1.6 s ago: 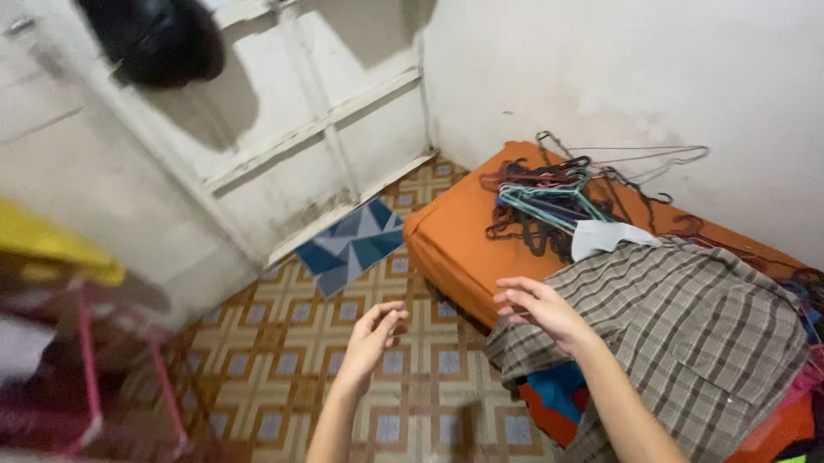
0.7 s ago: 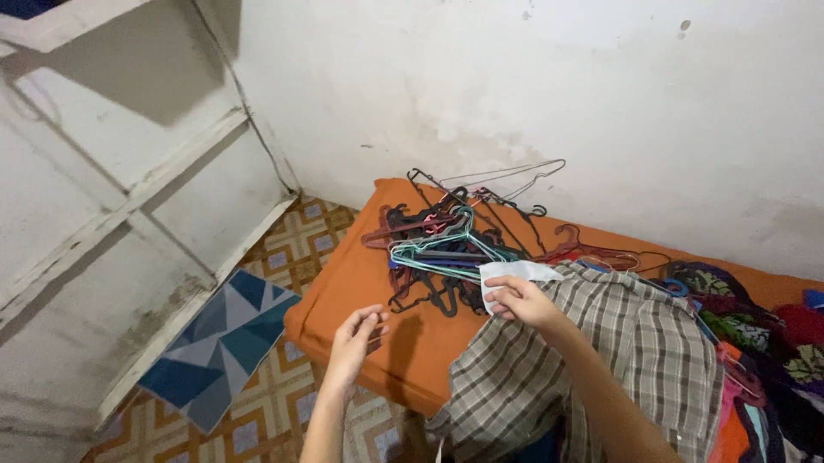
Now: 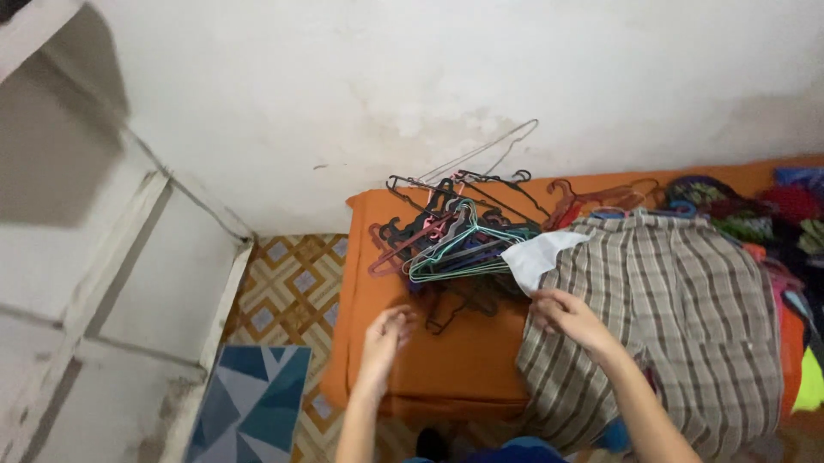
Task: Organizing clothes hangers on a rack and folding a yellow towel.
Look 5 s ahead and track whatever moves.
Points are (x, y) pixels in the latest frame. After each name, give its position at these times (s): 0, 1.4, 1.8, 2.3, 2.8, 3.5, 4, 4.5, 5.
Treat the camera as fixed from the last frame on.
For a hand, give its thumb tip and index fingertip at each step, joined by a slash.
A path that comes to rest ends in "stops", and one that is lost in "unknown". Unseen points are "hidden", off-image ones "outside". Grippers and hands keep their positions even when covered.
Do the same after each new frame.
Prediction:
black plastic hanger: hidden hidden hidden hidden (451, 179) (373, 312) outside outside outside
mint green wire hanger: (463, 255) (461, 255) (458, 257) (454, 251) (449, 207) (390, 347) outside outside outside
teal plastic hanger: hidden (462, 249) (458, 249) (458, 240) (432, 186) (361, 327) outside outside outside
mint green wire hanger: hidden hidden hidden hidden (426, 200) (346, 382) outside outside outside
left hand: (400, 315)/(410, 309) (414, 255)/(415, 253) (423, 260)/(424, 259) (421, 256)/(421, 256) (445, 194)/(406, 177) (338, 278)/(337, 297) outside outside outside
right hand: (540, 302)/(527, 297) (487, 243)/(489, 230) (478, 247)/(477, 227) (475, 237)/(473, 223) (477, 187)/(478, 179) (378, 316)/(357, 292) outside outside outside

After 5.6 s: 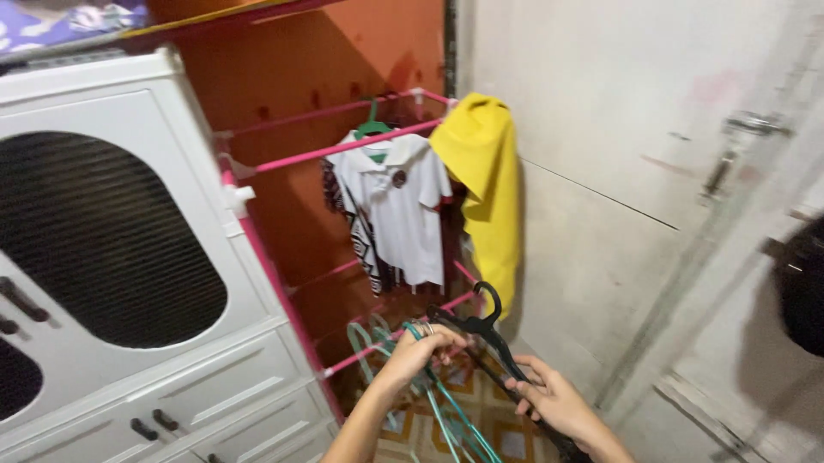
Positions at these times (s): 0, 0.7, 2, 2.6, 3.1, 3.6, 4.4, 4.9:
black plastic hanger: (500, 360) (411, 190) (365, 182) (268, 206) (275, 219) stops
mint green wire hanger: (435, 405) (347, 248) (364, 208) (345, 264) (366, 245) (381, 244) (363, 194) (312, 210)
teal plastic hanger: (448, 399) (361, 266) (378, 242) (355, 294) (384, 271) (400, 264) (375, 276) (364, 281)
mint green wire hanger: (399, 392) (346, 274) (347, 245) (324, 295) (359, 278) (369, 272) (348, 289) (353, 299)
grey wire hanger: hidden (353, 278) (363, 249) hidden hidden (381, 275) (360, 288) (358, 298)
left hand: (446, 338)/(460, 345) (357, 216)/(375, 241) (350, 190)/(369, 202) (340, 259)/(351, 268) (350, 223)/(366, 242) (362, 209)/(374, 215) (342, 231)/(346, 250) (334, 245)/(344, 265)
right hand: (517, 385)/(509, 362) (422, 198)/(420, 180) (390, 195)/(380, 182) (283, 230)/(278, 217) (373, 227)/(370, 221) (377, 253)/(374, 264) (339, 184)/(337, 192) (275, 210)/(279, 217)

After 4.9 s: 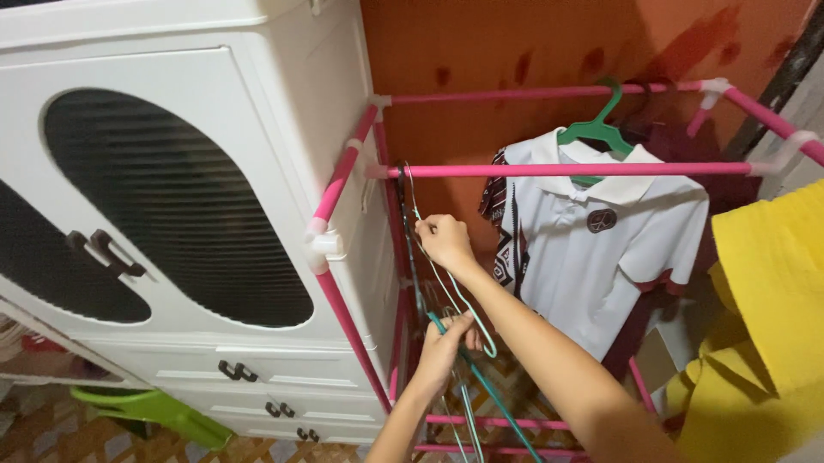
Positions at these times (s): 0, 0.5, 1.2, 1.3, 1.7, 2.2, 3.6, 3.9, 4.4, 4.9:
teal plastic hanger: (487, 386) (485, 409) (571, 437) (581, 439) (621, 427) (612, 366) (580, 320) (526, 254) (443, 256) (424, 245)
mint green wire hanger: (461, 405) (451, 428) (528, 456) (533, 459) (552, 454) (541, 410) (434, 372) (467, 400) (485, 426) (530, 384)
grey wire hanger: (469, 409) (466, 435) outside outside outside (546, 411) (445, 366) (465, 393) (489, 426) (527, 364)
left hand: (468, 312)/(470, 344) (434, 334)/(435, 368) (522, 371)/(519, 367) (529, 371)/(524, 367) (557, 349)/(551, 353) (539, 302)/(541, 295) (425, 270)/(441, 265) (486, 310)/(497, 318) (517, 326)/(526, 319) (516, 249)/(533, 247)
right hand: (418, 223)/(421, 231) (470, 303)/(460, 302) (526, 434)/(524, 430) (537, 436)/(532, 430) (565, 408)/(555, 410) (554, 334)/(546, 345) (544, 280)/(527, 283) (490, 221)/(484, 233) (422, 228)/(420, 237) (547, 251)/(554, 228)

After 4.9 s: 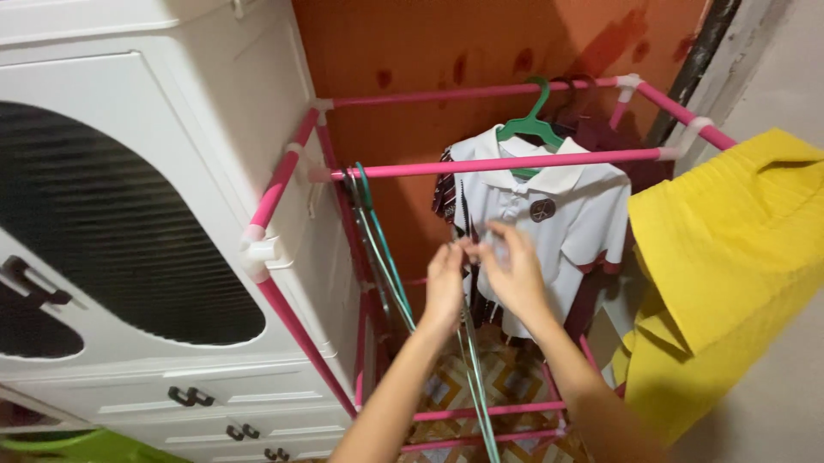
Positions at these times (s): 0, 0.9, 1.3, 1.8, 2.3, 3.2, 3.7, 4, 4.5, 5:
mint green wire hanger: (476, 373) (457, 314) (419, 283) (405, 298) (393, 293) (409, 291) (404, 289) (383, 295) (370, 277) (370, 277)
grey wire hanger: (472, 354) (452, 307) (416, 277) (413, 298) (426, 286) (445, 284) (439, 288) (421, 289) (396, 266) (396, 266)
left hand: (455, 246)/(471, 243) (414, 215)/(407, 199) (379, 222)/(377, 209) (385, 243)/(380, 228) (379, 246)/(377, 235) (399, 241)/(402, 225) (392, 243)/(390, 232) (395, 260)/(374, 235) (444, 329)/(450, 316) outside
right hand: (481, 246)/(486, 224) (423, 237)/(414, 245) (390, 205)/(382, 221) (385, 240)/(372, 235) (390, 224)/(388, 227) (401, 220)/(394, 225) (402, 225)/(397, 225) (404, 236)/(399, 230) (467, 311)/(460, 302) outside/(576, 449)

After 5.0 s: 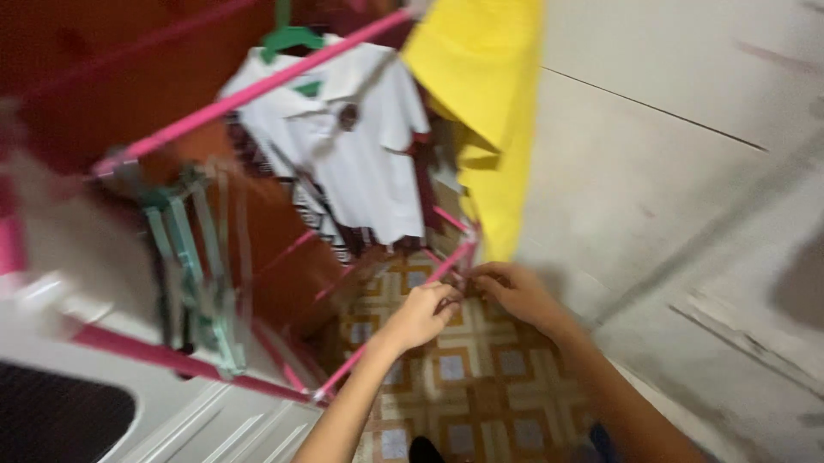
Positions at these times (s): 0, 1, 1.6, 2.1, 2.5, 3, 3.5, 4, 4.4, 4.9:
left hand: (453, 310)/(453, 306) outside outside outside outside outside outside outside outside unknown
right hand: (480, 281)/(471, 275) outside outside outside outside unknown

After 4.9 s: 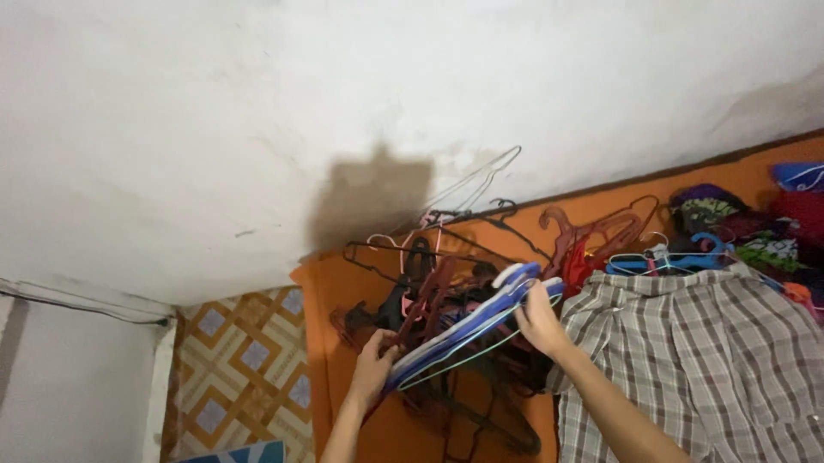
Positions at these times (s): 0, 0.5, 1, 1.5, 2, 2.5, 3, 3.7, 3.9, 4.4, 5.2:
bunch of blue, white and mint hangers: (474, 328) (518, 334) (560, 439) outside (513, 418) (503, 381) (522, 354) (449, 430) outside outside hidden
maroon plastic hangers: (415, 322) (387, 395) (397, 416) (393, 428) (394, 416) (413, 354) (385, 354) (314, 369) (308, 381) outside hidden
left hand: (395, 346)/(400, 340) (384, 380)/(390, 365) (375, 388)/(382, 379) (360, 399)/(369, 394) (367, 390)/(363, 379) (399, 344)/(396, 338) (349, 330)/(358, 331) (292, 356)/(313, 349) (300, 390)/(313, 370) outside unknown
right hand: (514, 304)/(517, 283) (582, 338)/(601, 327) (586, 446)/(586, 461) outside/(495, 448) (473, 423)/(489, 414) (478, 397)/(496, 373) (507, 363)/(519, 358) (467, 353)/(471, 323) (408, 398)/(415, 378) outside outside

